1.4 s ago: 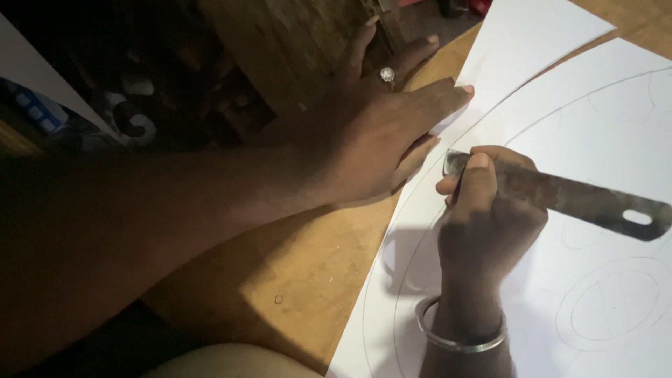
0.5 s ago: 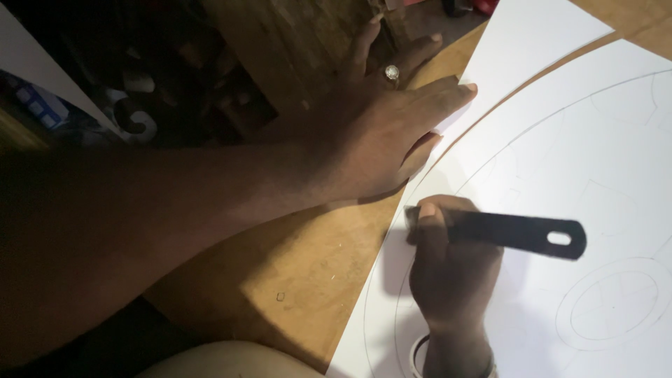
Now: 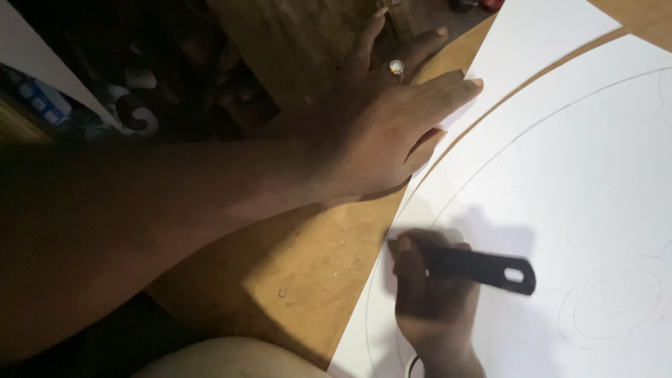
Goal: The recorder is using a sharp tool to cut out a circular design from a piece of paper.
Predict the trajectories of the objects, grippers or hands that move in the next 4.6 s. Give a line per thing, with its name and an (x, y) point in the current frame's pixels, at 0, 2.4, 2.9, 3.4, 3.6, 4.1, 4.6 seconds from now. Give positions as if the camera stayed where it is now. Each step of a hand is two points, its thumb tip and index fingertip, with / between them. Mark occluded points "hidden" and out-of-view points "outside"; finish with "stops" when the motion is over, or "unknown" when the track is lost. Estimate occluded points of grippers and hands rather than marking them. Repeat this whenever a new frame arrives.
flat metal cutting blade: (462, 264) hidden (564, 189) (559, 170) (557, 170) (555, 165) (552, 165)
large white paper with circular design: (541, 220) outside (573, 96) stops
left hand: (438, 137)/(475, 80) (390, 319)/(394, 277) (370, 307)/(413, 275) (368, 309)/(405, 276) (372, 305)/(401, 276) (387, 300)/(399, 275) (389, 302)/(399, 273)

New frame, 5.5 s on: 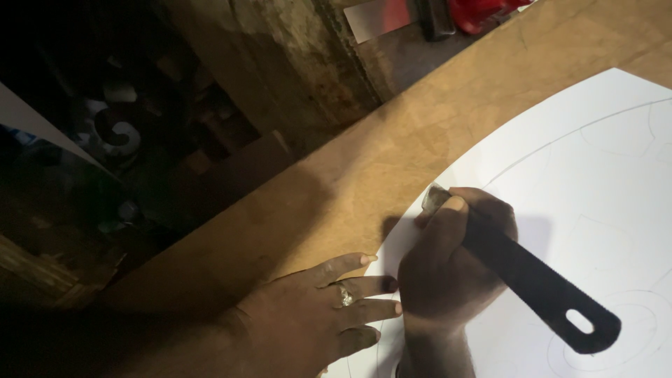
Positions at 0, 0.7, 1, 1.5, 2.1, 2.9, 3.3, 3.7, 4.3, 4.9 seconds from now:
flat metal cutting blade: (520, 269) (518, 276) (514, 280) (509, 278) (506, 278) (501, 288) (503, 281) stops
right hand: (461, 206)/(445, 204) (457, 211)/(445, 206) (453, 215)/(440, 212) (446, 218)/(434, 218) (441, 223)/(429, 223) (450, 220)/(443, 216) (446, 220)/(428, 219) (444, 222)/(427, 221) (443, 224)/(433, 221) (440, 223)/(425, 224)

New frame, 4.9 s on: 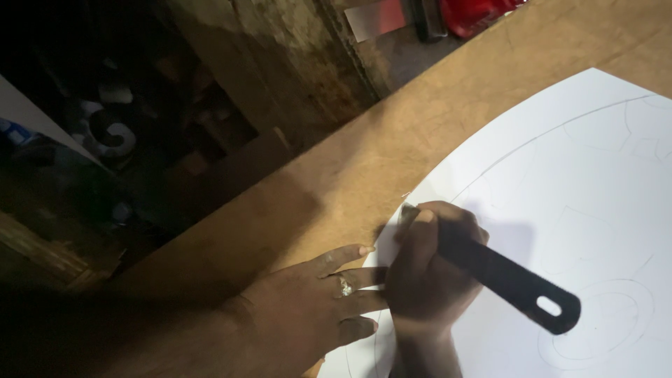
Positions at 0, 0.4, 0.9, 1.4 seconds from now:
flat metal cutting blade: (490, 269) (493, 283) (490, 276) (502, 292)
right hand: (431, 213)/(417, 216) (440, 223)/(438, 216) (437, 212)/(427, 212) (445, 227)/(442, 221)

